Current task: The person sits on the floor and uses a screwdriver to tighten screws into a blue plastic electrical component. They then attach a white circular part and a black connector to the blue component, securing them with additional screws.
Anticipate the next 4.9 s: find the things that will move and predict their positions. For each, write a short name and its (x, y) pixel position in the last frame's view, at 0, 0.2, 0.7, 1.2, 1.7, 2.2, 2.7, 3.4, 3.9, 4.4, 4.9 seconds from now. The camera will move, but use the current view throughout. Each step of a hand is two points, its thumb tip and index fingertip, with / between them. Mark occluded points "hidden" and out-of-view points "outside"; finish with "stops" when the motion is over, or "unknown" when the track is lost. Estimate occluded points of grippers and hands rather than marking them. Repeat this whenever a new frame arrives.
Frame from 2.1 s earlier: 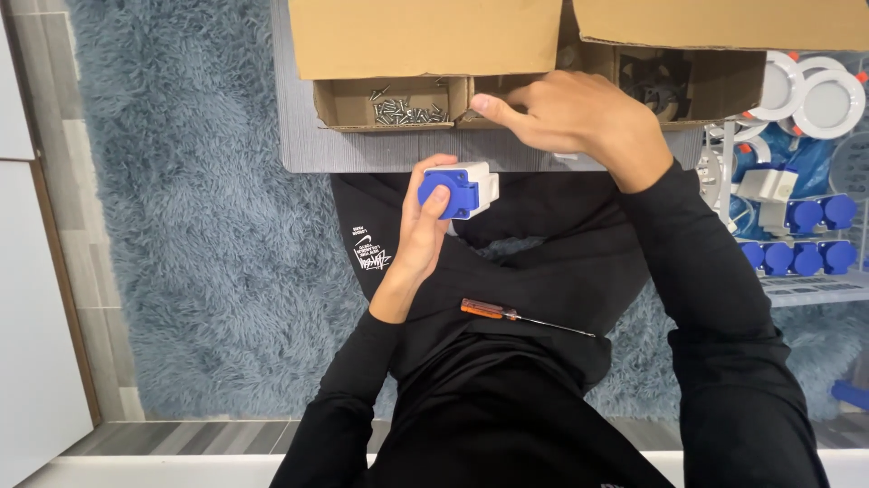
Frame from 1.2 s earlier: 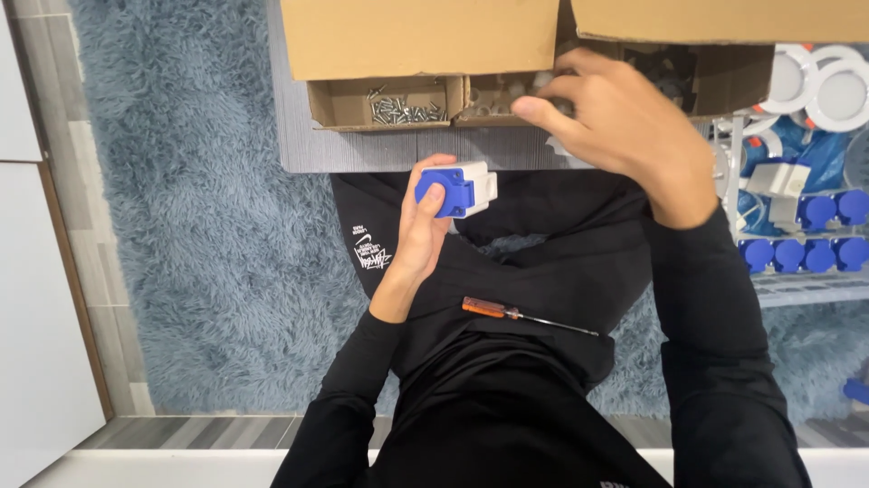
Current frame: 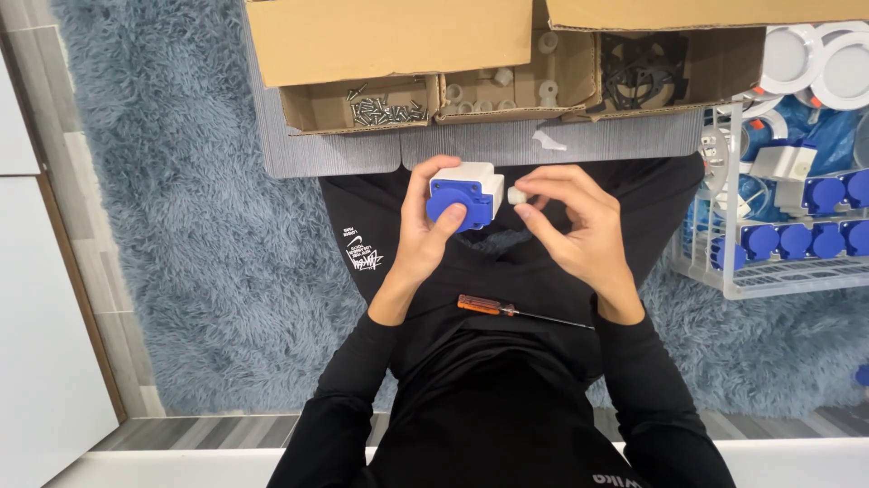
blue and white socket box: (464, 197) (467, 199) (470, 202) (474, 204) (492, 212) (506, 228) (458, 180) (463, 167) stops
small white plastic cable gland: (516, 197) (513, 197) (510, 200) (513, 202) (527, 205) (506, 190) (486, 175) (484, 163) hidden hidden hidden
orange-handled screwdriver: (519, 312) (519, 312) (519, 312) (519, 312) (519, 312) (519, 312) (504, 310) (526, 312) (657, 239) (382, 107) (372, 99)
left hand: (462, 205)/(454, 162) (467, 210)/(457, 164) (474, 219)/(460, 168) (490, 234)/(467, 170) (513, 255)/(493, 190) (508, 257)/(508, 201) (467, 179)/(440, 176) (451, 158)/(452, 159) (422, 232)/(394, 190) (417, 216)/(393, 194) (419, 212)/(396, 194)
right hand: (518, 203)/(518, 184) (514, 204)/(513, 185) (510, 208)/(510, 193) (513, 207)/(513, 196) (526, 190)/(518, 189) (543, 201)/(518, 210) (487, 308)/(492, 299) (498, 319)/(504, 304) (756, 267)/(705, 232) (458, 134)/(494, 110) (440, 110)/(470, 89)

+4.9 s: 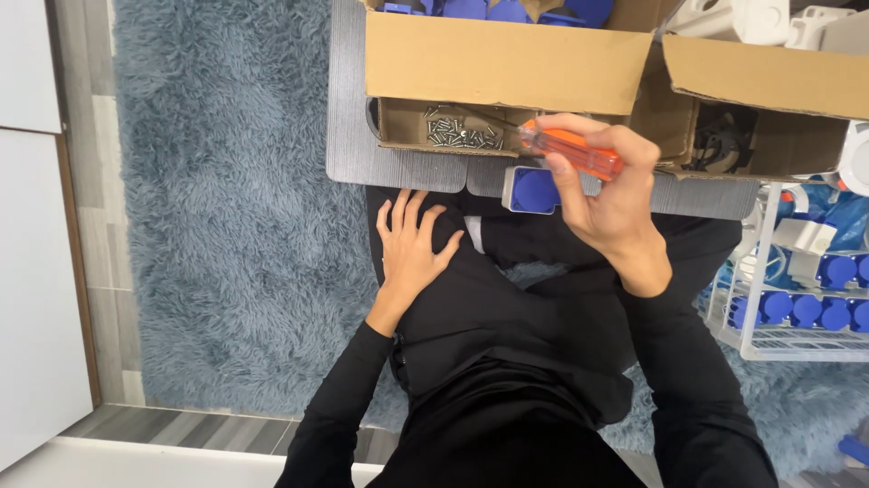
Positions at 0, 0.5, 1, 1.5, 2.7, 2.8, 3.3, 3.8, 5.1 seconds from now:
blue and white socket box: (532, 190) (532, 190) (532, 190) (532, 190) (532, 190) (532, 190) (546, 200) (545, 202) (526, 212)
orange-handled screwdriver: (524, 133) (691, 210) (703, 287) (717, 277) (749, 264) (784, 276) outside outside outside
small metal screw: hidden (497, 138) (507, 238) (510, 234) (544, 257) (578, 261) (624, 233) hidden hidden
left hand: (461, 230)/(443, 210) (467, 241)/(455, 220) (508, 246)/(511, 228) (500, 243)/(501, 234) (534, 256)/(540, 229) (531, 236)/(539, 204) (545, 223)/(553, 190) (548, 229)/(551, 193) (541, 228)/(537, 193)
right hand: (551, 147)/(593, 134) (725, 214)/(785, 221) (754, 273)/(791, 264) (780, 271)/(801, 260) (778, 229)/outside (790, 226)/outside (724, 194)/outside (671, 210)/(775, 137) (617, 182)/(707, 142)

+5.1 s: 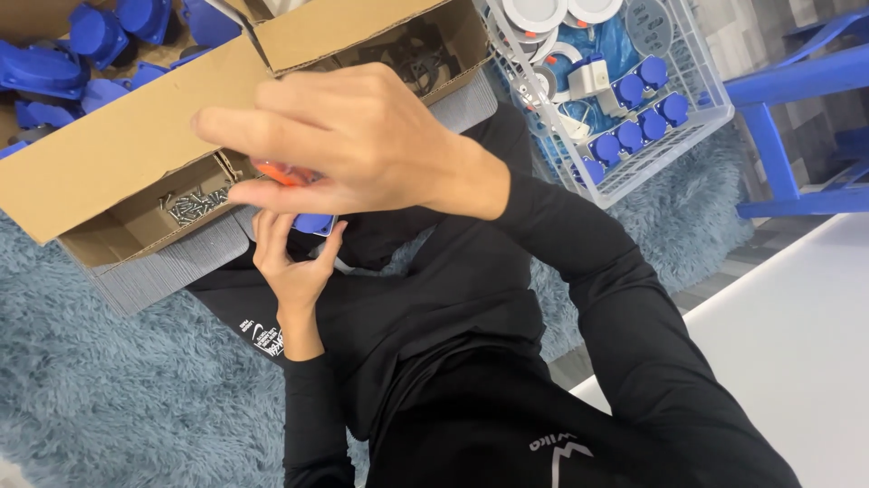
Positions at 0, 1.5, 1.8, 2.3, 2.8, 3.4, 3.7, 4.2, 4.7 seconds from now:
orange-handled screwdriver: (282, 174) (293, 192) (300, 184) (295, 188) (313, 179) (299, 194) (313, 181) (303, 190) (306, 193)
right hand: (232, 186)/(208, 127) (328, 199)/(244, 169) (279, 190)/(241, 154) (341, 185)/(222, 165) (269, 173)/(242, 136) (329, 204)/(238, 174) (300, 192)/(241, 158) (337, 210)/(262, 182) (291, 217)/(268, 146)

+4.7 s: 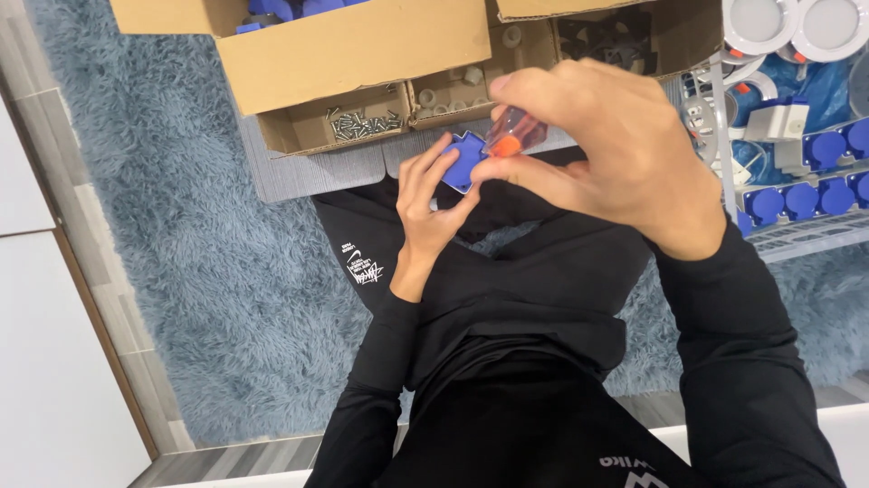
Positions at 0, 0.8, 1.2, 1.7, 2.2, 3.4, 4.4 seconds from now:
blue and white socket box: (463, 163) (444, 165) (442, 163) (439, 163) (439, 163) (439, 163) (450, 161)
orange-handled screwdriver: (505, 142) (392, 111) (374, 116) (506, 124) (552, 160) (576, 154) (496, 113)
small metal screw: hidden hidden hidden (369, 136) (396, 190) (464, 214) (461, 170)
left hand: (475, 184)/(457, 152) (478, 180)/(438, 154) (479, 171)/(443, 151) (419, 198)/(380, 176) (406, 198)/(392, 179) (447, 202)/(447, 162) (475, 181)/(434, 139)
right hand: (472, 162)/(500, 86) (429, 115)/(462, 84) (393, 121)/(424, 91) (576, 114)/(626, 95) (630, 148)/(681, 117) (639, 109)/(722, 33) (506, 99)/(518, 3)

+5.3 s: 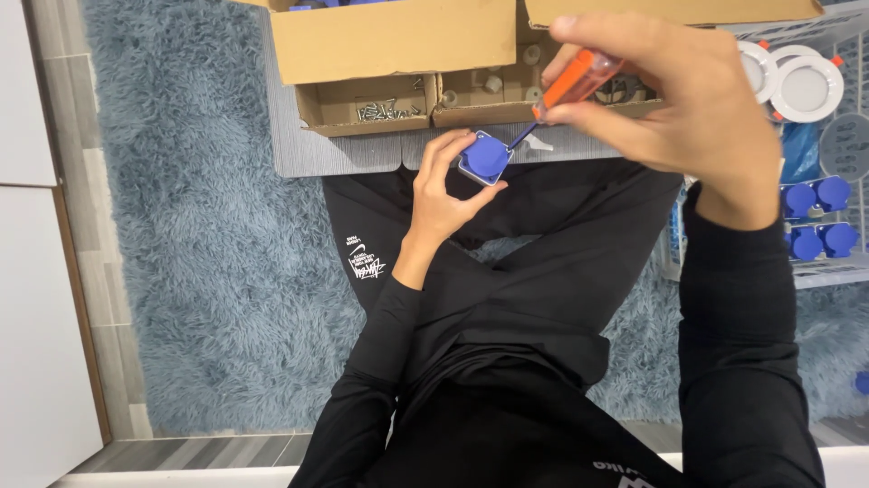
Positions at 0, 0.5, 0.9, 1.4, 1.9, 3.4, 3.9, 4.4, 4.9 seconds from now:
right hand: (549, 118)/(559, 24) (526, 105)/(570, 15) (561, 109)/(576, 18) (517, 96)/(569, 24) (552, 123)/(550, 32) (522, 129)/(538, 55) (519, 125)/(552, 69) (552, 132)/(559, 53) (496, 109)/(564, 36)

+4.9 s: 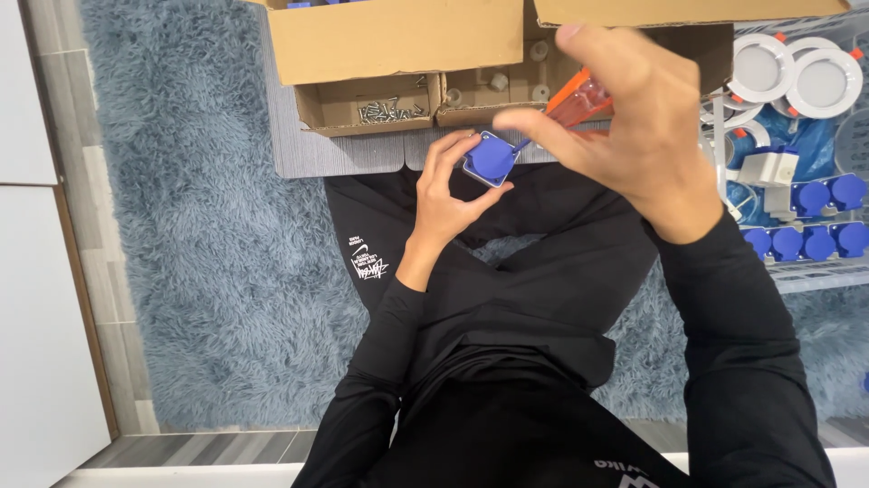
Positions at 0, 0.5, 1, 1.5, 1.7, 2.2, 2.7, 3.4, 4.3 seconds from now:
orange-handled screwdriver: (550, 115) (546, 127) (555, 120) (547, 135) (546, 122) (546, 132) (548, 134) (550, 131) (555, 141)
right hand: (500, 109)/(572, 35) (566, 138)/(561, 63) (544, 83)/(580, 47) (573, 137)/(562, 73) (537, 126)/(568, 50) (573, 131)/(564, 58) (536, 130)/(586, 65) (541, 118)/(579, 55) (582, 148)/(631, 86)

